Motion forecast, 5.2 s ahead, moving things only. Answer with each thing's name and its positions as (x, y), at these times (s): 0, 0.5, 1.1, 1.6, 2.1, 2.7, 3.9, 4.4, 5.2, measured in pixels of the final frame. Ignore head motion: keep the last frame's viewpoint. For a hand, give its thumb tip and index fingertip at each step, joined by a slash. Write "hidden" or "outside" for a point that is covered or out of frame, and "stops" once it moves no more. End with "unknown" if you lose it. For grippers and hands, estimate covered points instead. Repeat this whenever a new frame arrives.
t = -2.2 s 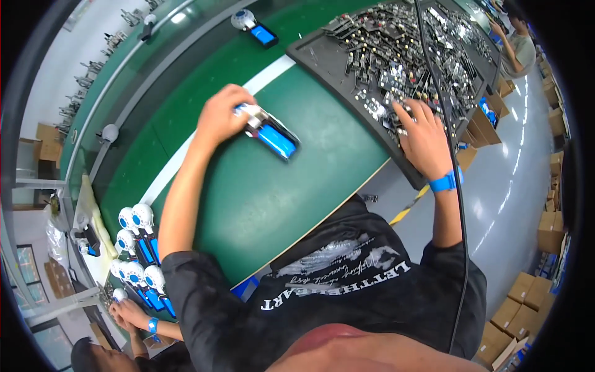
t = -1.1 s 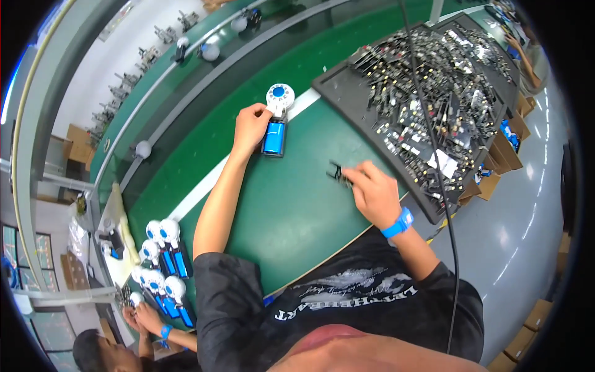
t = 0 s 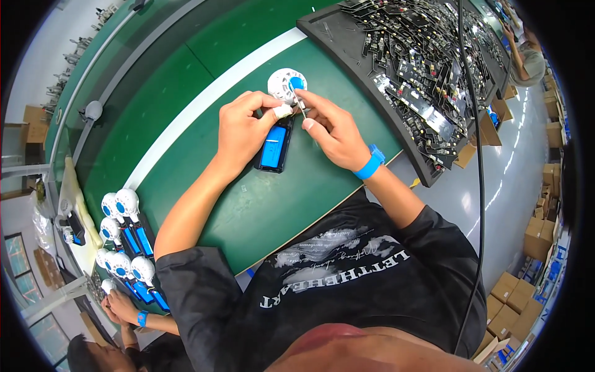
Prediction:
white handheld fan with blue battery: (281, 121) (280, 130) (279, 132) (280, 137) (288, 138) (141, 25) hidden hidden hidden
white handheld fan with blue battery: (134, 220) (134, 220) (134, 220) (134, 220) (134, 220) (134, 220) (285, 105) (299, 109) (303, 116)
black forked circuit board: (302, 109) (298, 118) (301, 118) (305, 123) (305, 129) hidden hidden hidden hidden
left hand: (281, 110)/(279, 105) (280, 116)/(276, 114) (284, 117)/(279, 114) (287, 121)/(278, 122) (291, 124)/(293, 111) (110, 53)/(124, 48) (303, 92)/(289, 59) (291, 101)/(292, 94) (305, 107)/(306, 104)
right hand: (308, 123)/(297, 92) (306, 132)/(291, 102) (311, 131)/(295, 104) (315, 137)/(299, 111) (314, 142)/(297, 116) (400, 105)/(403, 84) (342, 105)/(335, 81) (329, 111)/(325, 81) (336, 113)/(334, 87)

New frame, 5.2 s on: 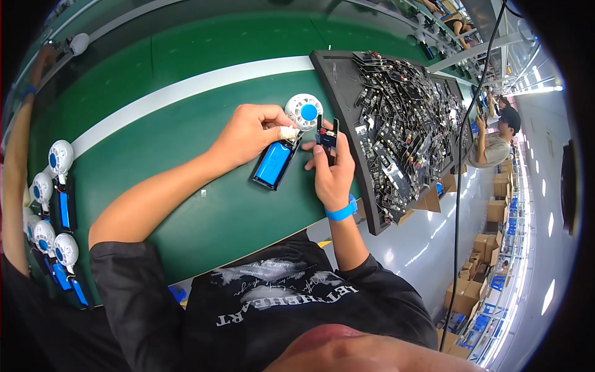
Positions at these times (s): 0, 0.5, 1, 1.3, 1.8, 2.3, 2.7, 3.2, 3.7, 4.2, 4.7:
white handheld fan with blue battery: (288, 139) (275, 147) (274, 148) (275, 147) (270, 119) outside hidden hidden hidden hidden hidden
white handheld fan with blue battery: (61, 183) (61, 183) (61, 183) (61, 183) (61, 183) (61, 183) (58, 187) (141, 110) (267, 99) stops
black forked circuit board: (326, 139) (306, 149) (305, 157) (300, 162) (288, 131) hidden hidden hidden hidden hidden hidden
black forked circuit board: hidden hidden hidden hidden hidden hidden hidden (334, 152) (272, 171) (314, 135) (309, 135)
left hand: (291, 132)/(291, 130) (286, 142)/(282, 139) (284, 140)/(278, 137) (282, 150)/(271, 144) (270, 91)/(266, 74) (119, 45)/(118, 33) (67, 170)/(58, 146) (167, 88)/(168, 61) (266, 83)/(267, 47) (265, 97)/(256, 94) (250, 100)/(253, 88)
right hand: (314, 148)/(320, 124) (302, 164)/(302, 119) (303, 165)/(297, 124) (301, 171)/(294, 133) (389, 169)/(398, 145) (409, 157)/(417, 132) (390, 134)/(392, 110) (339, 183)/(322, 172) (303, 176)/(287, 159) (311, 143)/(308, 127) (306, 146)/(304, 121)

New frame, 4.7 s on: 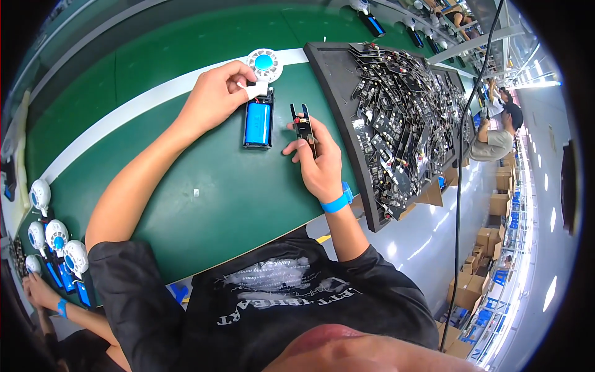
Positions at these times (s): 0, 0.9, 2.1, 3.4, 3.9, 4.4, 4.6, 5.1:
white handheld fan with blue battery: (260, 98) (276, 100) (246, 152) (201, 179) (257, 178) outside stops
white handheld fan with blue battery: (367, 18) (367, 18) (367, 18) (367, 18) (367, 18) (367, 18) (230, 6) (235, 60)
black forked circuit board: (304, 130) (305, 129) (290, 130) (296, 141) (285, 146) hidden hidden hidden
black forked circuit board: hidden hidden hidden hidden hidden (359, 127) (369, 133) (290, 167)
left hand: (243, 97)/(245, 83) (253, 87)/(258, 82) (276, 129)/(271, 124) (276, 135)/(277, 126) (257, 114)/(267, 98) outside/(144, 1) (223, 4)/(207, 8) (223, 39)/(221, 44)
right hand: (301, 141)/(299, 116) (302, 142)/(303, 113) (294, 144)/(288, 113) (295, 149)/(289, 122) (332, 151)/(335, 117) (355, 138)/(370, 116) (370, 139)/(385, 119) (328, 173)/(313, 163)

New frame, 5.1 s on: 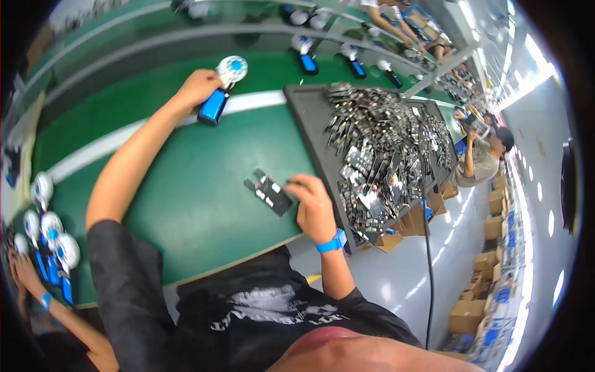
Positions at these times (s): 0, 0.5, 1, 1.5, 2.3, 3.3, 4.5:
white handheld fan with blue battery: (222, 90) (212, 126) (232, 137) (238, 142) (232, 150) (245, 147) (165, 13)
white handheld fan with blue battery: (305, 55) (305, 55) (305, 55) (305, 55) (305, 55) (305, 55) (225, 125)
black forked circuit board: (270, 193) (279, 183) (286, 150) (282, 146) (275, 162) (245, 166) hidden
left hand: (219, 78)/(218, 82) (236, 113)/(236, 104) (248, 129)/(254, 123) (254, 144)/(258, 140) (259, 153)/(256, 152) (223, 129)/(225, 118) (222, 115)/(226, 109)
right hand: (305, 199)/(290, 188) (274, 194)/(279, 167) (284, 152)/(282, 134) (280, 156)/(282, 129) (273, 170)/(272, 135) (323, 202)/(332, 173) (279, 195)/(281, 185)

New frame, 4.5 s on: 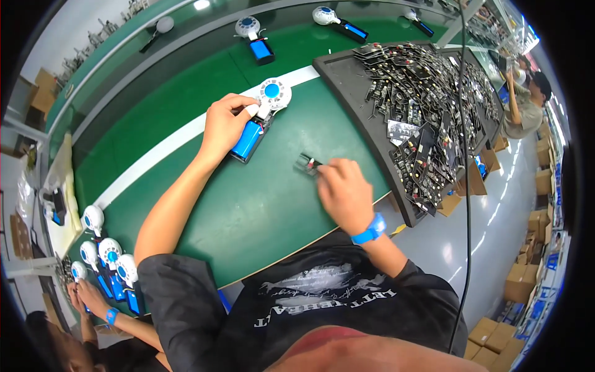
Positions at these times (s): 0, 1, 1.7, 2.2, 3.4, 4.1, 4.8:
white handheld fan with blue battery: (259, 119) (257, 157) (258, 170) (254, 171) (109, 78) (109, 78) hidden
white handheld fan with blue battery: (255, 40) (255, 40) (255, 40) (255, 40) (145, 103) (269, 128) (275, 131)
black forked circuit board: (311, 166) (316, 141) (299, 153) (307, 165) hidden hidden hidden
black forked circuit board: hidden hidden hidden hidden hidden (398, 136) (315, 172)
left hand: (254, 109)/(256, 102) (281, 139)/(281, 134) (287, 152)/(282, 153) (290, 153)/(282, 153) (138, 100)/(127, 99) (268, 127)/(265, 107) (272, 117)/(273, 113)
right hand: (329, 178)/(330, 168) (308, 156)/(309, 125) (310, 165)/(296, 130) (312, 168)/(296, 133) (302, 172)/(298, 136) (403, 134)/(399, 121) (320, 184)/(324, 156)

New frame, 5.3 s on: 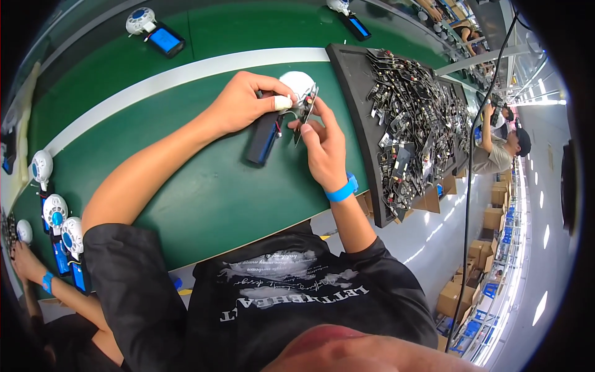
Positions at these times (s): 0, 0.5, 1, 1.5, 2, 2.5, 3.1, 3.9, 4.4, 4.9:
white handheld fan with blue battery: (278, 118) (273, 122) (281, 124) (280, 123) (279, 125) (276, 126) (283, 139) (285, 139) outside outside
white handheld fan with blue battery: (350, 19) (350, 19) (350, 19) (350, 19) (350, 19) (350, 19) (350, 19) (350, 19) (350, 19) (229, 29)
black forked circuit board: (305, 113) (302, 112) (312, 113) (307, 116) (303, 119) (298, 122) (293, 134) (286, 143) hidden hidden
left hand: (288, 103)/(292, 101) (281, 110)/(287, 104) (288, 109)/(292, 103) (291, 110)/(299, 99) (286, 109)/(284, 104) (282, 111)/(282, 110) (279, 122)/(286, 111) (290, 140)/(292, 111) outside (208, 25)/(198, 8)
right hand: (307, 126)/(309, 98) (304, 131)/(306, 98) (309, 133)/(316, 102) (304, 137)/(312, 104) (302, 139)/(307, 106) (300, 142)/(300, 108) (300, 154)/(289, 122) (297, 155)/(288, 125) (414, 186)/(423, 162) (408, 169)/(404, 159)

